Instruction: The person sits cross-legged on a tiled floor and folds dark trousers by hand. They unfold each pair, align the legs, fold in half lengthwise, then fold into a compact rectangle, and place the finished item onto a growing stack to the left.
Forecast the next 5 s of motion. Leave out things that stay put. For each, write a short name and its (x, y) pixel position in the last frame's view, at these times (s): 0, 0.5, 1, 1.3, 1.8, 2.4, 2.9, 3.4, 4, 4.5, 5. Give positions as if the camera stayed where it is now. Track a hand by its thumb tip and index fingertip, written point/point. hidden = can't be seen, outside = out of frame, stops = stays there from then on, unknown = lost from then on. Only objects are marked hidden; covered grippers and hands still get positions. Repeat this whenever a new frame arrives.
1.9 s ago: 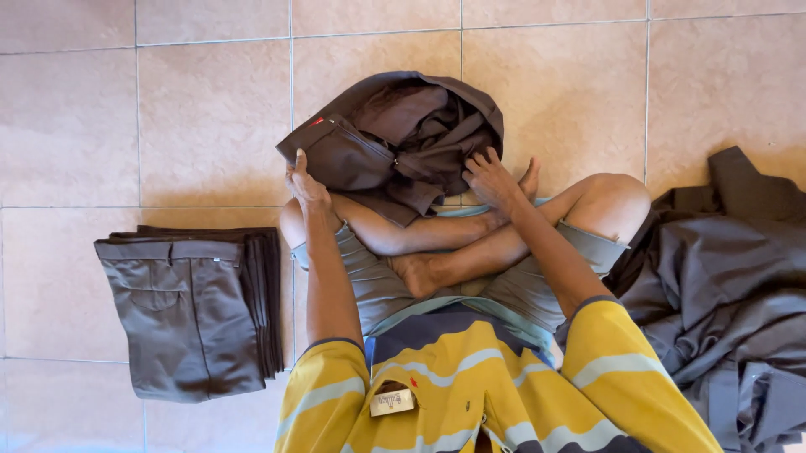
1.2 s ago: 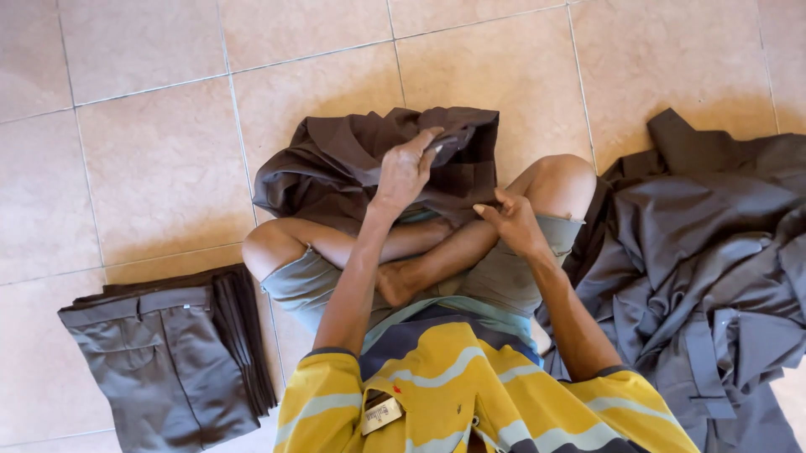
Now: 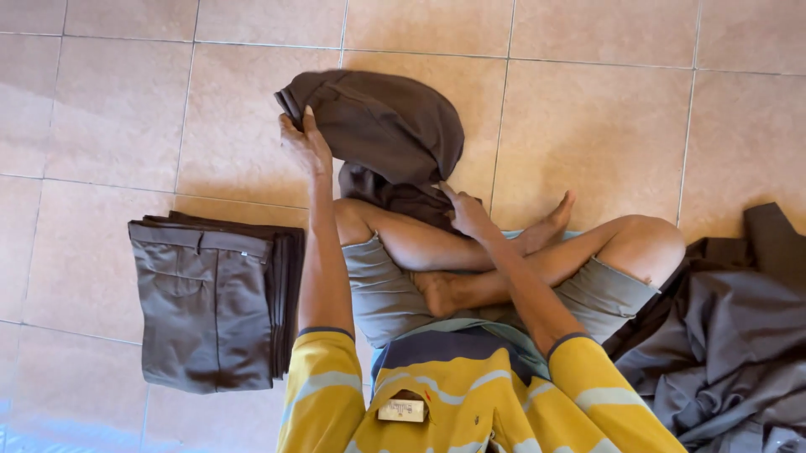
dark brown trousers: (384, 138) (463, 130) (462, 133) (468, 136) (469, 131) (465, 144) (467, 146) (499, 124) (485, 138) (479, 133) (446, 130)
left hand: (305, 108)/(302, 119) (293, 160)/(285, 165) (284, 171)/(277, 173) (284, 169)/(278, 173) (281, 177)/(277, 183) (278, 178)/(275, 187) (283, 177)/(274, 182) (325, 107)/(309, 108) (347, 177)/(354, 187) (467, 164)/(470, 178) (347, 106)/(360, 123)
right hand: (452, 212)/(443, 180) (549, 172)/(561, 148) (545, 170)/(562, 158) (500, 174)/(506, 168) (476, 182)/(473, 157) (496, 188)/(497, 190) (530, 174)/(528, 173) (648, 112)/(639, 104) (502, 194)/(500, 195) (507, 177)/(505, 179) (552, 178)/(556, 170)

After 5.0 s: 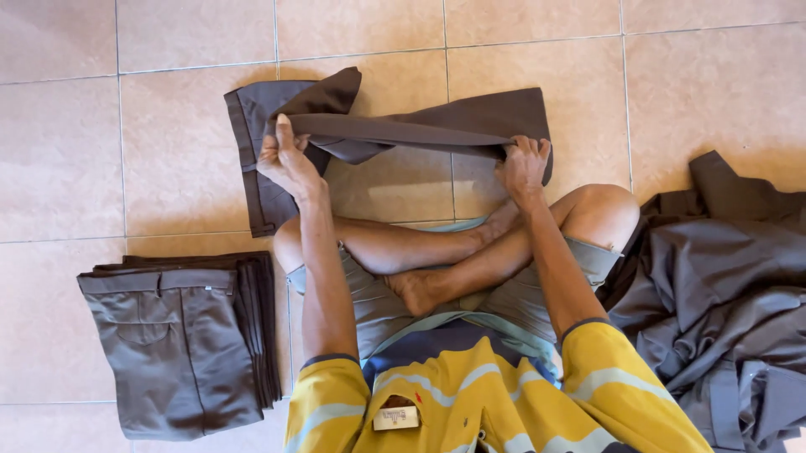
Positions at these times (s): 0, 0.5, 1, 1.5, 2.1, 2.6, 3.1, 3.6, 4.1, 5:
dark brown trousers: (390, 130) (364, 45) (376, 137) (379, 135) (381, 137) (378, 137) (373, 132) (380, 136) (383, 135) (346, 134)
left hand: (282, 121)/(298, 137) (189, 57)/(189, 55) (285, 176)/(264, 171) (385, 193)/(368, 166) (392, 198)/(376, 162) (392, 192)/(377, 159) (398, 186)/(377, 157) (372, 134)/(362, 131) (369, 114)/(364, 114) (423, 181)/(392, 150)
right hand: (504, 161)/(507, 152) (612, 81)/(597, 62) (518, 166)/(511, 160) (518, 144)/(520, 149) (538, 143)/(539, 148) (531, 145)/(535, 149) (525, 147)/(529, 148) (524, 148)/(529, 148) (525, 150)/(531, 150) (433, 124)/(437, 121)

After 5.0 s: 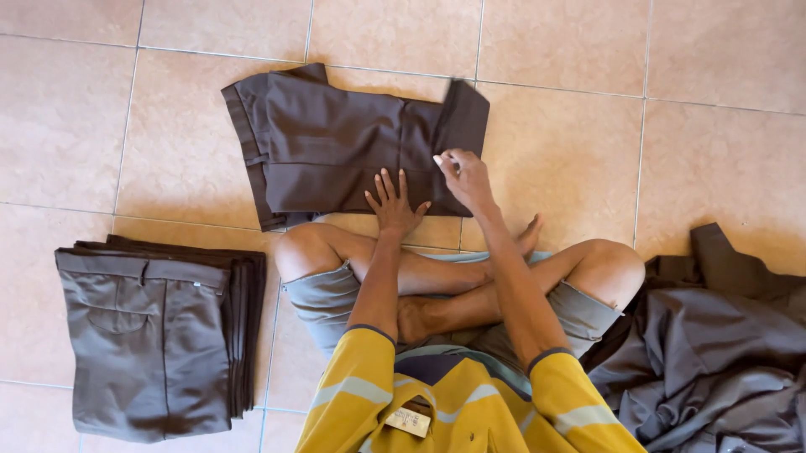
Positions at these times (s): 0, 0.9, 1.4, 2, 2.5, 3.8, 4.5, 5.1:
dark brown trousers: (359, 148) (421, 145) (407, 143) (394, 145) (369, 142) (367, 142) (397, 133) (425, 154)
left hand: (428, 207)/(401, 171) (433, 192)/(424, 173) (372, 193)/(351, 166) (380, 187)/(374, 170) (396, 185)/(392, 185) (376, 187)/(365, 181) (445, 214)/(451, 204) (441, 215)/(441, 217)
right hand: (449, 155)/(453, 152) (547, 184)/(565, 175) (506, 194)/(521, 179) (503, 192)/(512, 180) (446, 175)/(445, 173) (512, 178)/(517, 176) (414, 108)/(411, 107) (496, 181)/(506, 183)

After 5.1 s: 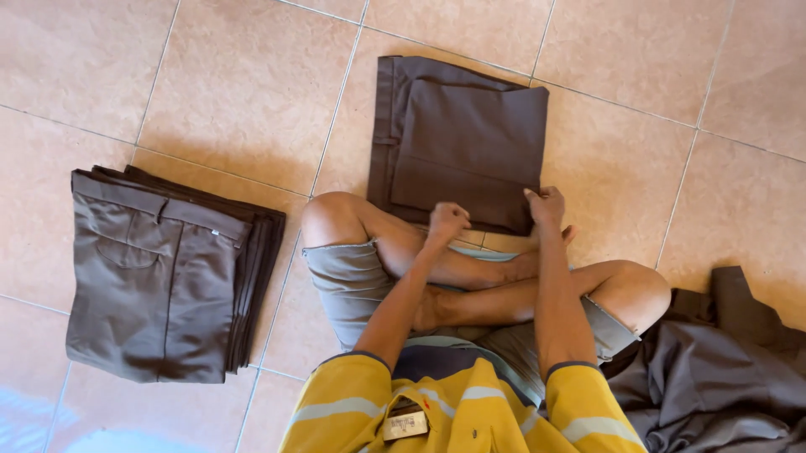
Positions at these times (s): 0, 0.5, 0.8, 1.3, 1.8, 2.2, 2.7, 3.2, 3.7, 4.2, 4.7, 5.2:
dark brown trousers: (460, 145) (458, 145) (457, 146) (467, 142) (500, 127) (495, 147) (498, 144) (498, 135) (491, 149) stops
left hand: (465, 211)/(465, 213) (392, 166)/(381, 171) (399, 160)/(367, 167) (438, 133)/(431, 102) (569, 183)/(566, 158) (426, 173)/(418, 154) (429, 171)/(421, 154) (451, 176)/(438, 137) (444, 177)/(430, 146) (425, 157)/(409, 137) (432, 160)/(406, 143) (429, 158)/(401, 146)
right hand: (525, 186)/(535, 189) (527, 182)/(538, 193) (522, 186)/(537, 196) (483, 133)/(486, 116) (578, 173)/(561, 158) (541, 194)/(556, 187) (550, 203)/(566, 190) (498, 199)/(533, 175) (525, 187)/(551, 172) (547, 180)/(572, 175) (544, 177)/(565, 186) (540, 176)/(560, 185)

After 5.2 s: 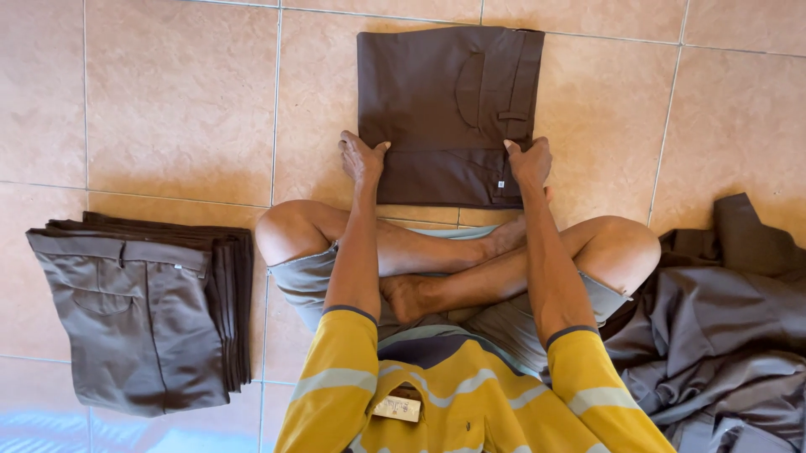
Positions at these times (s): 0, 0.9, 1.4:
dark brown trousers: (447, 117) (417, 112) (248, 134)
left hand: (387, 145)/(353, 138) (356, 146)/(333, 134) (210, 206)/(194, 218)
right hand: (506, 142)/(530, 147) (492, 104)/(501, 103) (339, 79)/(345, 73)

